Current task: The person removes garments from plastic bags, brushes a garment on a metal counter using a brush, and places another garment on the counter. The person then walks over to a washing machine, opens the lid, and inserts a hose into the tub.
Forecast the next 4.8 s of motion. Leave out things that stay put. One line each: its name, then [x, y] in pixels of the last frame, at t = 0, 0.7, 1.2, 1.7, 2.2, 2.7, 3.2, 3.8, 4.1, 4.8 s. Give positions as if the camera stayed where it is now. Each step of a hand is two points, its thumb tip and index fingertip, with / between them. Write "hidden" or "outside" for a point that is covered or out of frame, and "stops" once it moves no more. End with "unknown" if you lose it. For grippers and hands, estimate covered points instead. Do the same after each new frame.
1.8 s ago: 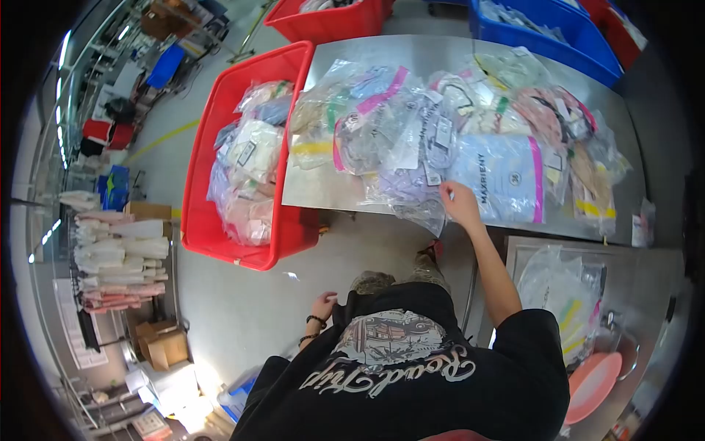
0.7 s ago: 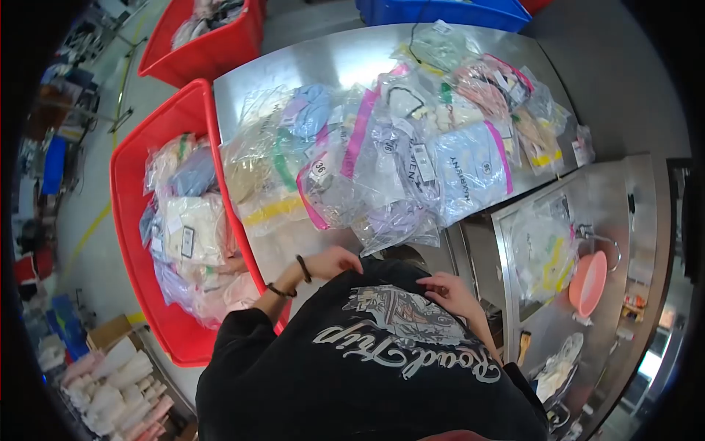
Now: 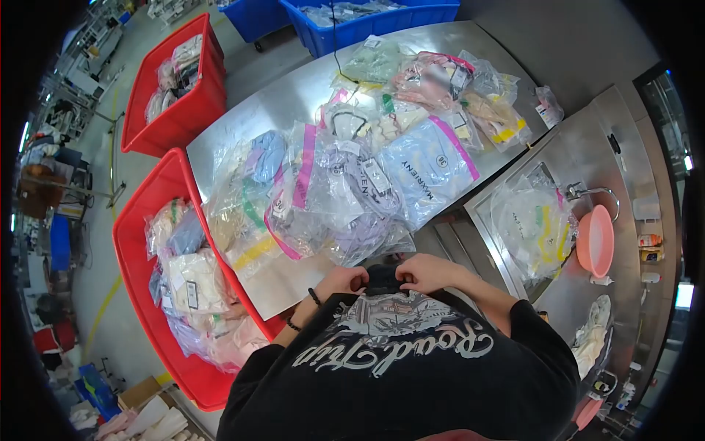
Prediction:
left hand: [362, 293]/[364, 285] [347, 287]/[352, 279] [336, 300]/[342, 288] [360, 286]/[367, 273] [366, 283]/[373, 278] [361, 286]/[370, 284] [364, 282]/[374, 280] [339, 285]/[356, 272] [338, 302]/[348, 283] [337, 297]/[345, 273]
right hand: [406, 289]/[406, 281] [416, 278]/[415, 272] [416, 291]/[417, 285] [424, 288]/[414, 276] [406, 278]/[398, 267] [421, 289]/[418, 285] [433, 296]/[431, 294] [427, 287]/[426, 283] [422, 285]/[421, 282] [404, 274]/[399, 264]

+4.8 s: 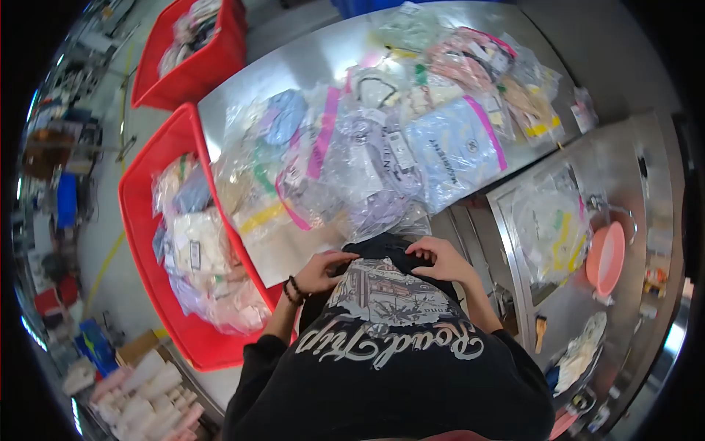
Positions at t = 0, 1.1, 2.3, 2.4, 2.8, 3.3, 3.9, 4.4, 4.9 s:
grey garment in pink-striped bag: [312, 180] [362, 132] [379, 132] stops
lilac garment in yellow-striped bag: [374, 165] [374, 165] [374, 165] [374, 165] [374, 165] [361, 177] [325, 174] [275, 163] [285, 156]
light blue garment in pink-striped bag: [455, 151] [455, 151] [455, 151] [455, 151] [455, 151] [455, 151] [455, 151] [456, 152] [475, 98]
left hand: [345, 279]/[357, 254] [346, 198]/[346, 176] [273, 203]/[272, 189] [273, 207]/[271, 195] [296, 194]/[291, 193] [332, 187]/[321, 192] [280, 154]/[286, 153] [249, 181]/[241, 166] [293, 211]/[268, 201]
right hand: [418, 265]/[414, 253] [377, 163]/[381, 152] [311, 221]/[303, 204] [314, 223]/[303, 206] [394, 232]/[395, 221] [420, 306]/[417, 306] [418, 305]/[417, 305] [474, 189]/[487, 182] [431, 117]/[435, 105]

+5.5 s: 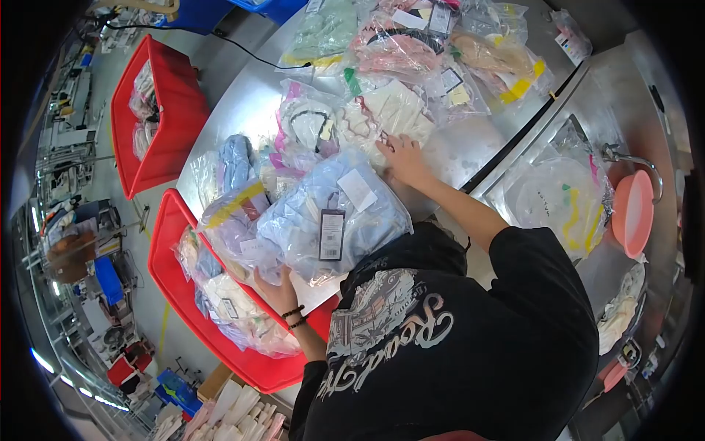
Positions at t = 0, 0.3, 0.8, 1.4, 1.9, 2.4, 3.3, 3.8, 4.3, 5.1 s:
light blue garment in pink-striped bag: [336, 215] [317, 239] [317, 239] [317, 239] [317, 239] hidden hidden hidden hidden hidden
bagged cream garment with red trim: [383, 119] [373, 141] [308, 242] [314, 250] stops
lilac floral garment: [435, 88] [435, 88] [435, 88] [408, 101] [388, 107] [285, 275] [259, 275] [253, 274] [248, 270] [243, 283]
clear bag with green stripe: [424, 86] [424, 86] [424, 86] [405, 101] [384, 103] [300, 237] [295, 225] [296, 217] [293, 220] [293, 208]
left hand: [273, 270]/[259, 265] [255, 262]/[257, 255] [301, 259]/[296, 241] [270, 281]/[258, 269] [284, 285]/[286, 275] [287, 240]/[295, 219] [256, 278]/[290, 266] [309, 298]/[321, 303] [266, 312]/[277, 325] [291, 294]/[297, 289]
right hand: [385, 160]/[382, 136] [370, 145]/[371, 129] [353, 264]/[341, 257] [411, 124]/[415, 121] [373, 103]/[378, 104] [328, 322]/[328, 317] [335, 274]/[341, 276] [320, 296]/[322, 297] [360, 234]/[364, 239] [213, 207]/[222, 200]

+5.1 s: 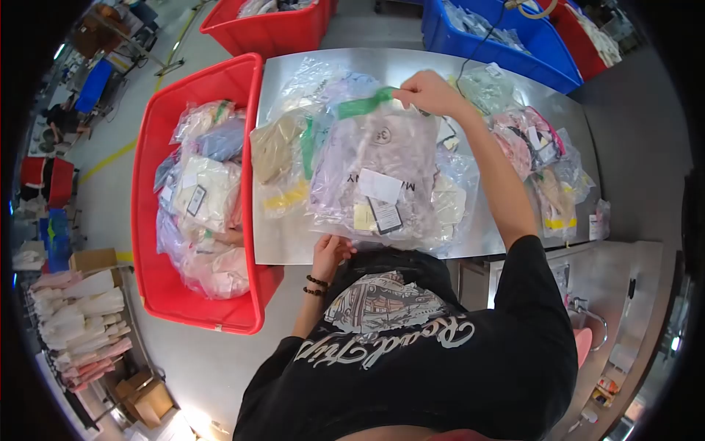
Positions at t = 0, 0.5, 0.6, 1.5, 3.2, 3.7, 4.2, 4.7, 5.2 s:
lilac floral garment: [380, 171] [378, 141] [400, 151] [511, 280] outside outside outside outside outside
clear bag with green stripe: [377, 168] [565, 184] [594, 231] [547, 297] stops
left hand: [332, 230]/[338, 230] [353, 147]/[380, 138] [378, 138]/[398, 133] [546, 292]/[543, 273] outside outside outside outside outside
right hand: [401, 100]/[404, 104] [680, 268]/[672, 251] [662, 305]/[655, 291] [551, 311]/[564, 295] outside outside outside outside outside

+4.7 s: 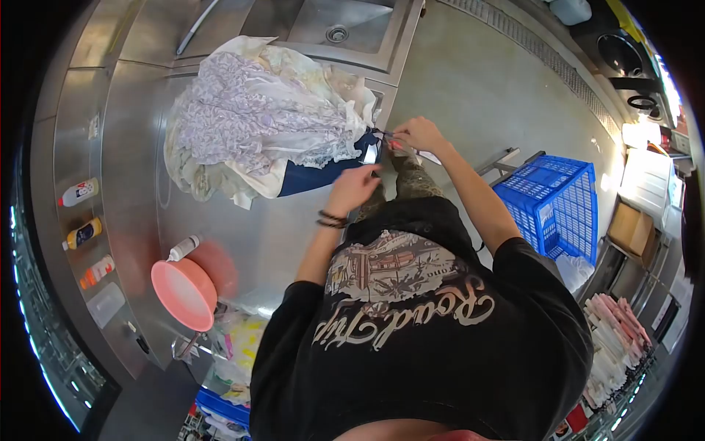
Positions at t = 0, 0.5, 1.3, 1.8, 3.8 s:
lilac floral garment: [264, 116] [267, 115] [243, 124] stops
left hand: [371, 180]/[371, 167] [360, 157]/[353, 141] [377, 161]/[370, 144] [369, 173]/[356, 156] unknown
right hand: [402, 136]/[400, 137] [389, 134]/[391, 134] [374, 134]/[375, 130] [384, 135]/[388, 134] unknown

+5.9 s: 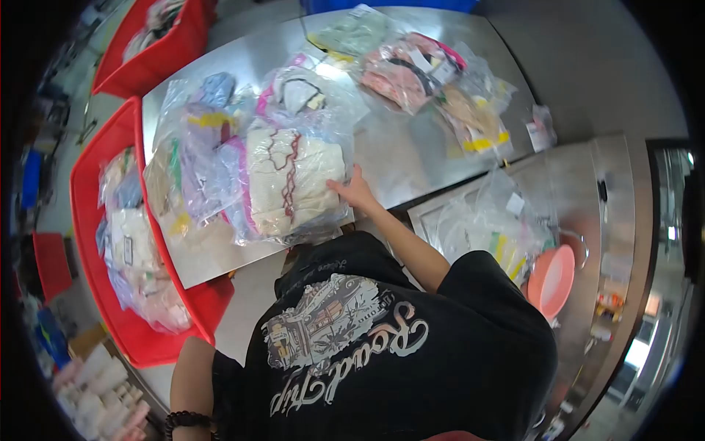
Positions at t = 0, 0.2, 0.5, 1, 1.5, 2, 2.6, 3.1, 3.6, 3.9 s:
lilac garment in yellow-striped bag: [205, 160] [205, 160] [205, 160] [202, 151] [212, 164] [281, 148] [405, 211] [418, 199] [350, 165] [292, 153]
bagged cream garment with red trim: hidden hidden [362, 123] [400, 126] stops

